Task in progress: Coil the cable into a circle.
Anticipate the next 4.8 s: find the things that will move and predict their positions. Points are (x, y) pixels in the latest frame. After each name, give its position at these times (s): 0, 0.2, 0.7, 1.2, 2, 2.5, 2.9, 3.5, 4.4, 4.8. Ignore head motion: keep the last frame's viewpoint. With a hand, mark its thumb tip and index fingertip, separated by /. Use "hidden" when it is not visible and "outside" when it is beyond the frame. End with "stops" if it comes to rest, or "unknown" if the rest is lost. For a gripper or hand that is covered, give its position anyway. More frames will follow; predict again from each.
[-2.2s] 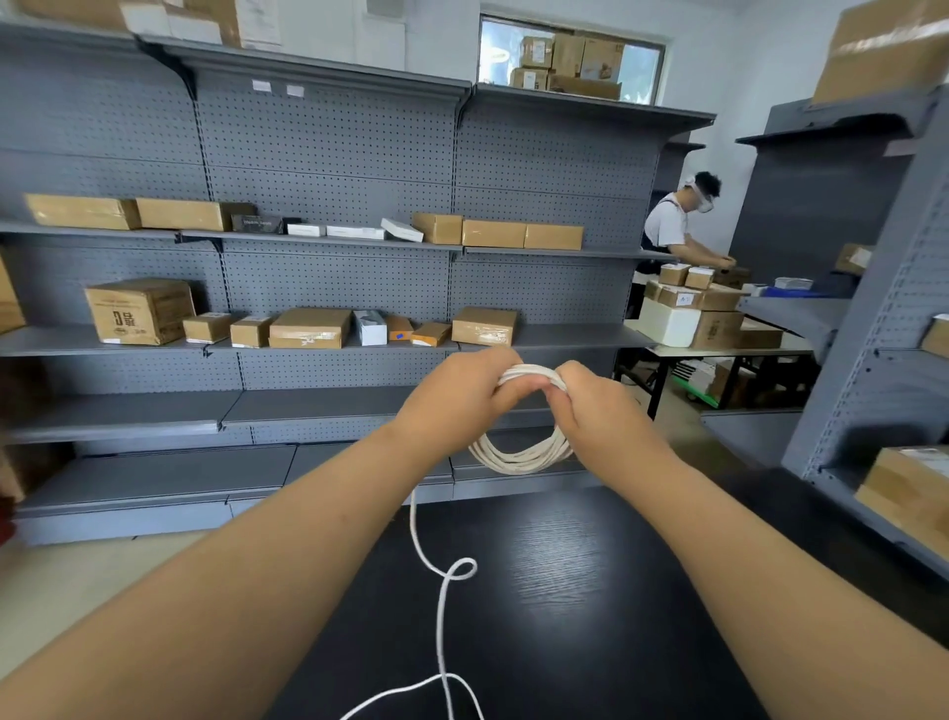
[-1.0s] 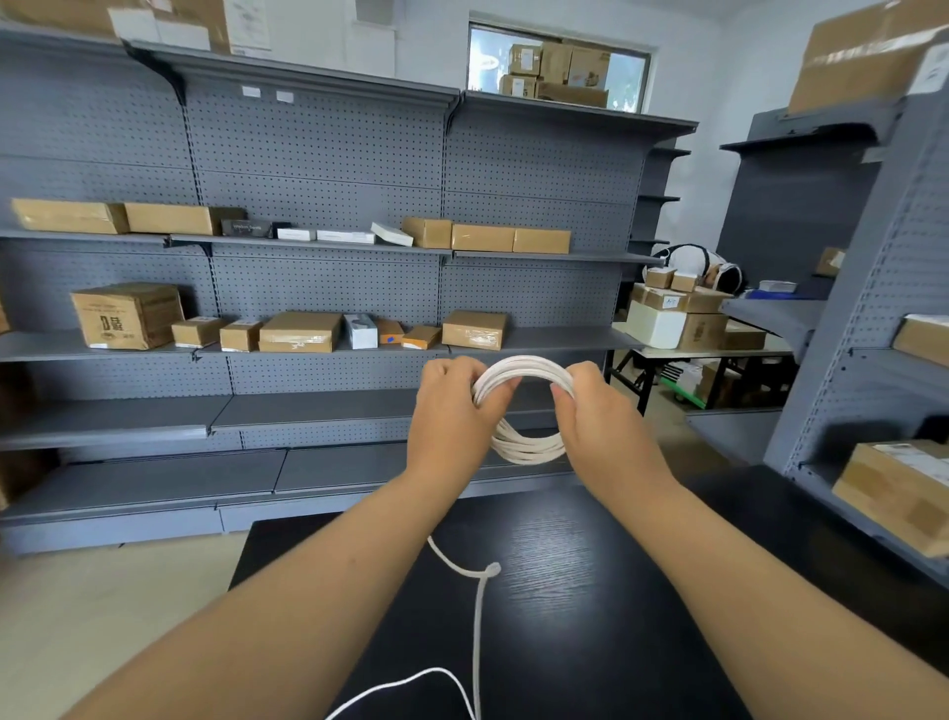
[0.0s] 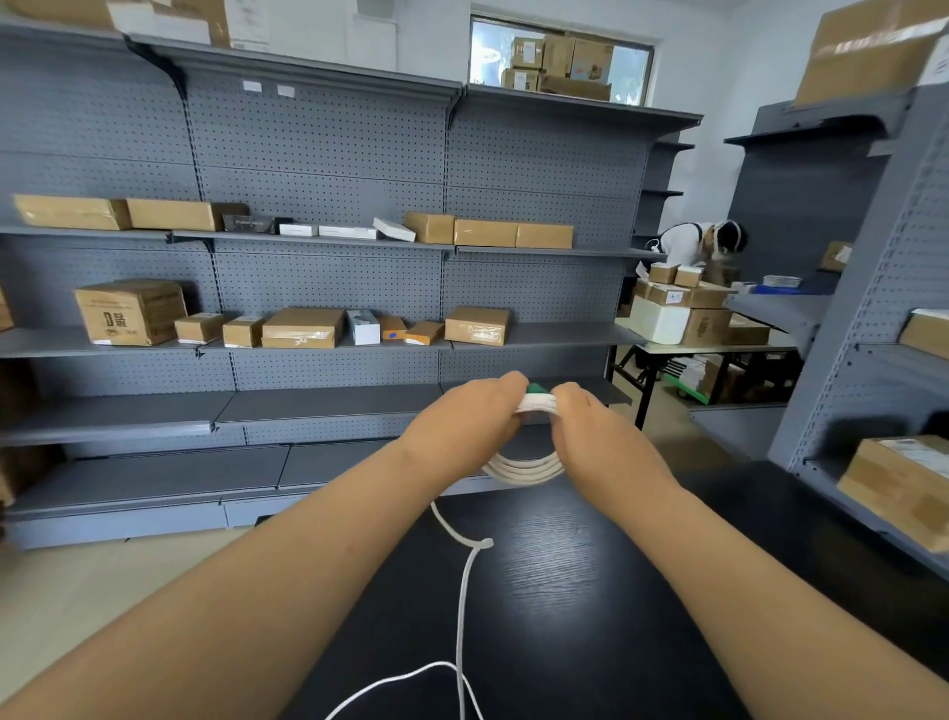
white cable: (523, 438) (529, 428) (526, 446) (529, 416) (600, 335) (619, 326) (629, 331) (577, 368) (530, 394) (539, 391)
left hand: (524, 404)/(511, 398) (513, 395)/(509, 393) (515, 402)/(507, 397) (511, 400)/(510, 408) (594, 283)/(574, 294) (615, 288)/(594, 314) (600, 306)/(615, 335) (561, 335)/(544, 345) (529, 356)/(515, 348) (537, 354)/(521, 356)
right hand: (555, 408)/(558, 411) (556, 396)/(562, 406) (544, 411)/(555, 409) (564, 384)/(569, 416) (619, 296)/(627, 258) (639, 288)/(654, 305) (656, 312)/(663, 337) (597, 334)/(608, 346) (548, 366)/(545, 344) (563, 356)/(566, 360)

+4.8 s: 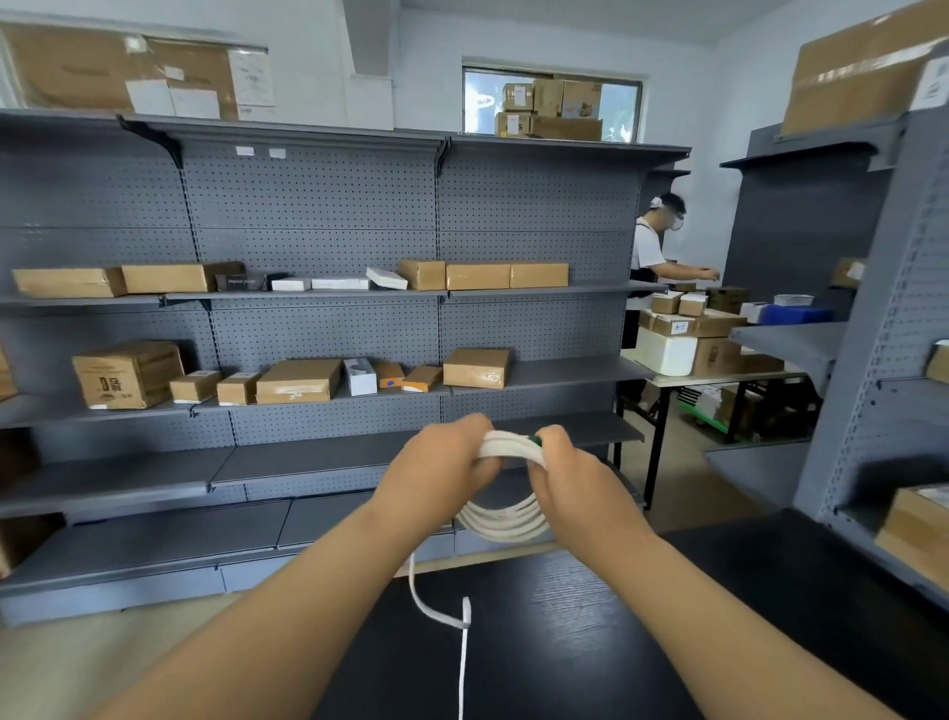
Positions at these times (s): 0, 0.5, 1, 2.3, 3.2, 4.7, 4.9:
white cable: (504, 487) (526, 484) (530, 470) (509, 508) stops
left hand: (500, 444)/(483, 446) (504, 439)/(488, 453) (502, 441)/(488, 465) (496, 461)/(473, 461) (483, 431)/(484, 478) (453, 438)/(482, 486) (468, 435)/(480, 481)
right hand: (529, 445)/(535, 448) (550, 445)/(555, 416) (556, 427)/(567, 434) (515, 469)/(523, 469) (517, 441)/(513, 468) (525, 434)/(517, 462) (513, 424)/(515, 469)

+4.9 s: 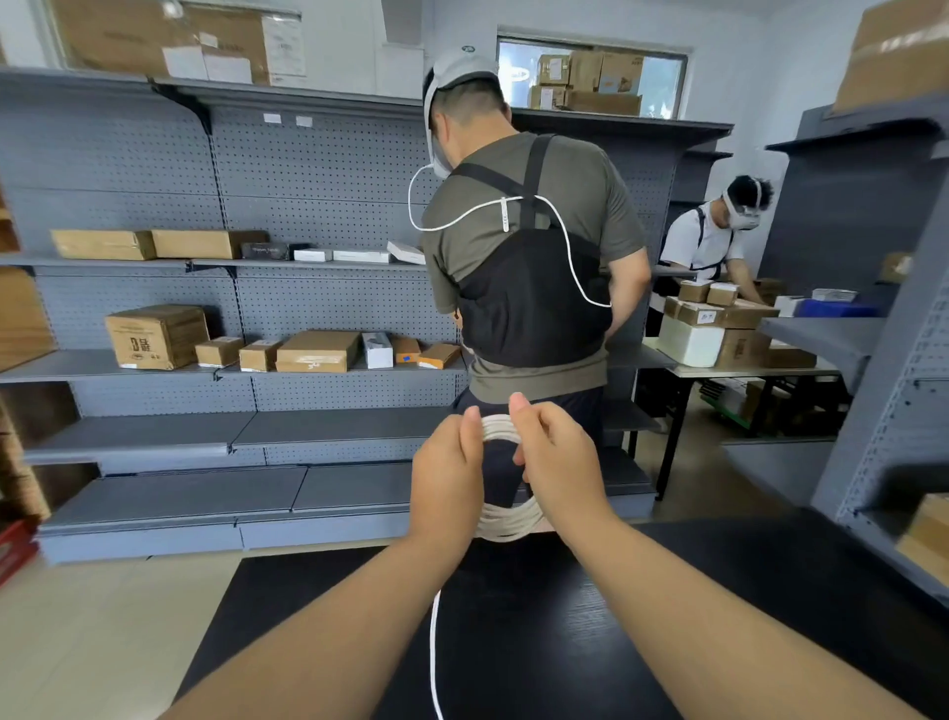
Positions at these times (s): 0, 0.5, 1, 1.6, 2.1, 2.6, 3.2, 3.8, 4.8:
white cable: (503, 478) (503, 474) (512, 477) (503, 492) (508, 493) (506, 500) (502, 503) (492, 501) (499, 488)
left hand: (468, 404)/(477, 451) (447, 419)/(487, 440) (441, 418)/(490, 466) (463, 417)/(476, 476) (458, 421)/(474, 475) (490, 424)/(487, 472) (492, 446)/(485, 483) (482, 435)/(475, 476) (458, 413)/(481, 465)
right hand: (513, 395)/(513, 440) (543, 388)/(551, 451) (568, 410)/(537, 455) (522, 422)/(527, 471) (542, 424)/(528, 473) (522, 421)/(532, 474) (503, 440)/(515, 466) (509, 498)/(495, 442) (502, 428)/(499, 442)

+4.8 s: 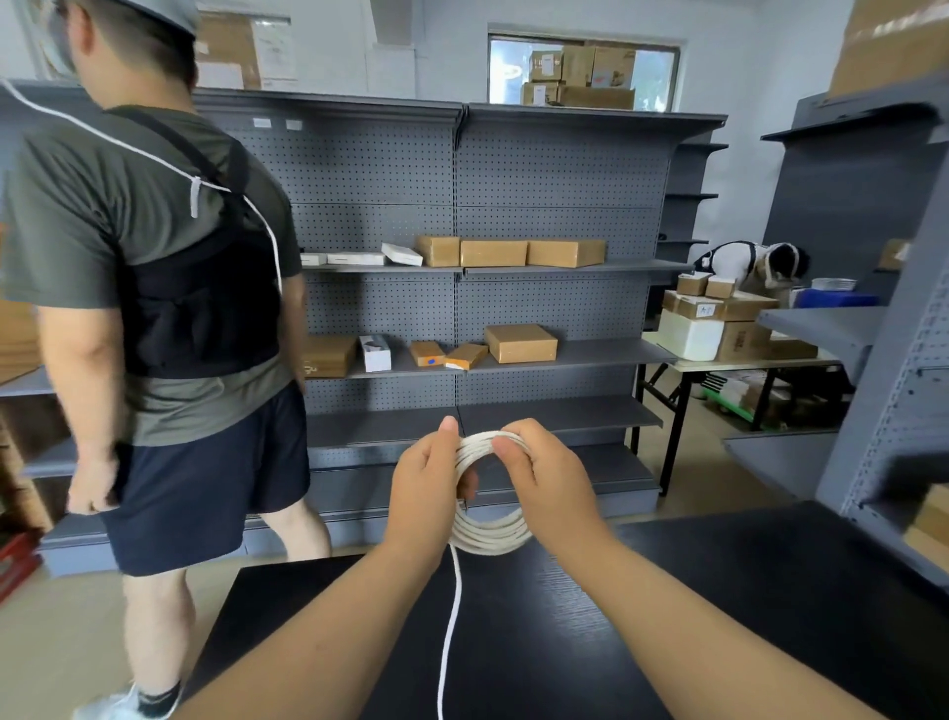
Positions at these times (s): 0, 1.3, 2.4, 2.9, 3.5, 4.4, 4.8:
white cable: (492, 494) (503, 507) (501, 505) (505, 512) (506, 510) (500, 518) (498, 507)
left hand: (449, 418)/(473, 471) (480, 425)/(468, 479) (448, 435)/(477, 483) (482, 426)/(479, 479) (491, 432)/(483, 482) (468, 426)/(471, 484) (448, 425)/(455, 486)
right hand: (493, 432)/(492, 447) (529, 419)/(525, 483) (493, 433)/(512, 465) (516, 424)/(530, 477) (523, 419)/(523, 474) (531, 414)/(531, 481) (536, 412)/(514, 467)

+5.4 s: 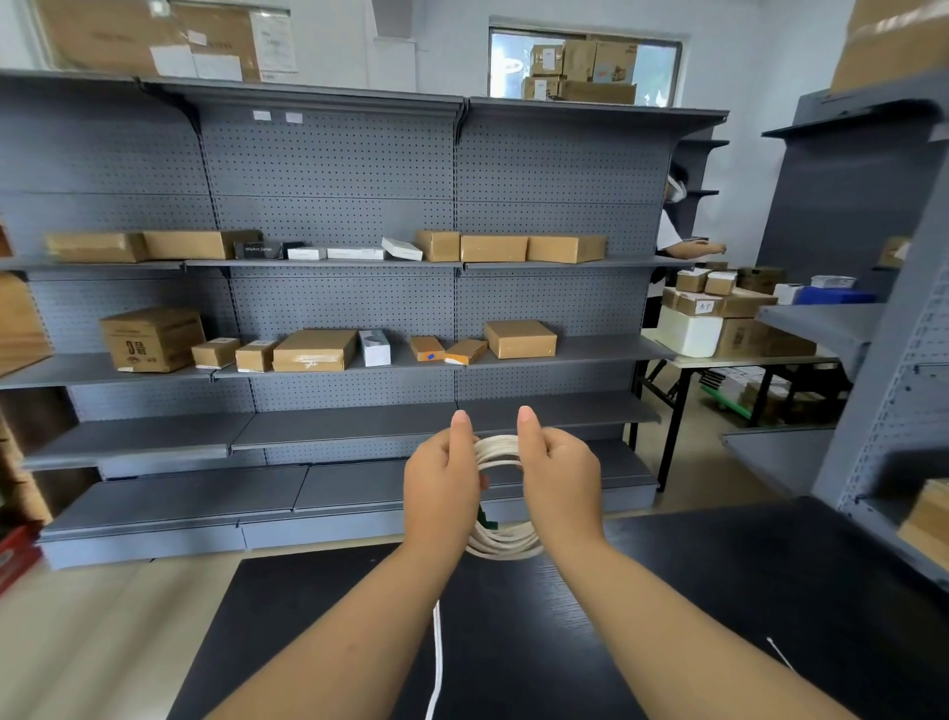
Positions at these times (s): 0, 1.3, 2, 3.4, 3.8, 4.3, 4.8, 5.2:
white cable: (503, 497) (545, 481) (573, 478) (513, 451) (475, 482) (447, 495) (467, 492) (487, 506)
left hand: (457, 408)/(478, 464) (514, 399)/(514, 453) (497, 414)/(537, 466) (458, 392)/(490, 449) (425, 415)/(442, 462) (418, 394)/(429, 466) (431, 400)/(441, 461) (454, 407)/(468, 469)
right hand: (521, 405)/(544, 468) (563, 391)/(576, 450) (634, 393)/(629, 455) (585, 409)/(539, 444) (531, 424)/(505, 450) (462, 475)/(461, 475) (480, 463)/(480, 413) (520, 467)/(502, 439)

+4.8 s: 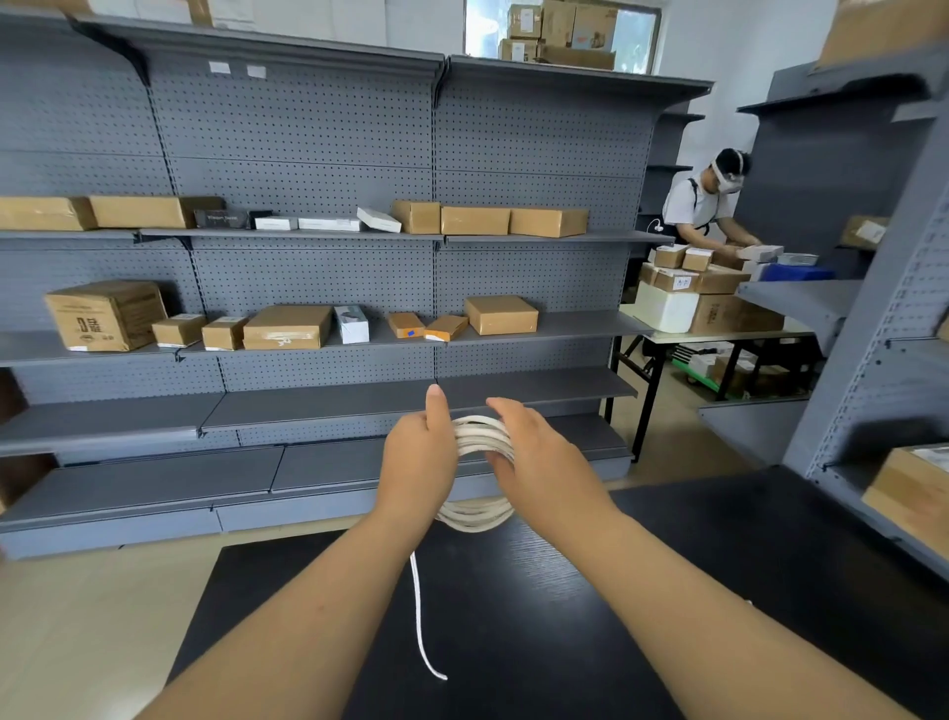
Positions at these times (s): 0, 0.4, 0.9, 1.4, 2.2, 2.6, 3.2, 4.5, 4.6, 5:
white cable: (473, 475) (495, 489) (511, 466) (500, 453) (495, 471) (488, 458) (488, 447) (494, 426) (495, 426) (513, 410)
left hand: (433, 379)/(446, 444) (458, 387)/(474, 451) (455, 401)/(488, 446) (468, 373)/(464, 431) (464, 383)/(468, 441) (416, 397)/(452, 449) (450, 377)/(444, 433) (450, 347)/(442, 410) (460, 351)/(463, 395) (495, 398)/(487, 436)
right hand: (486, 445)/(484, 392) (528, 448)/(508, 420) (539, 424)/(543, 427) (516, 427)/(509, 387) (506, 439)/(515, 436) (508, 430)/(519, 428) (506, 414)/(522, 413) (517, 417)/(519, 446) (522, 415)/(517, 437) (538, 404)/(529, 422)

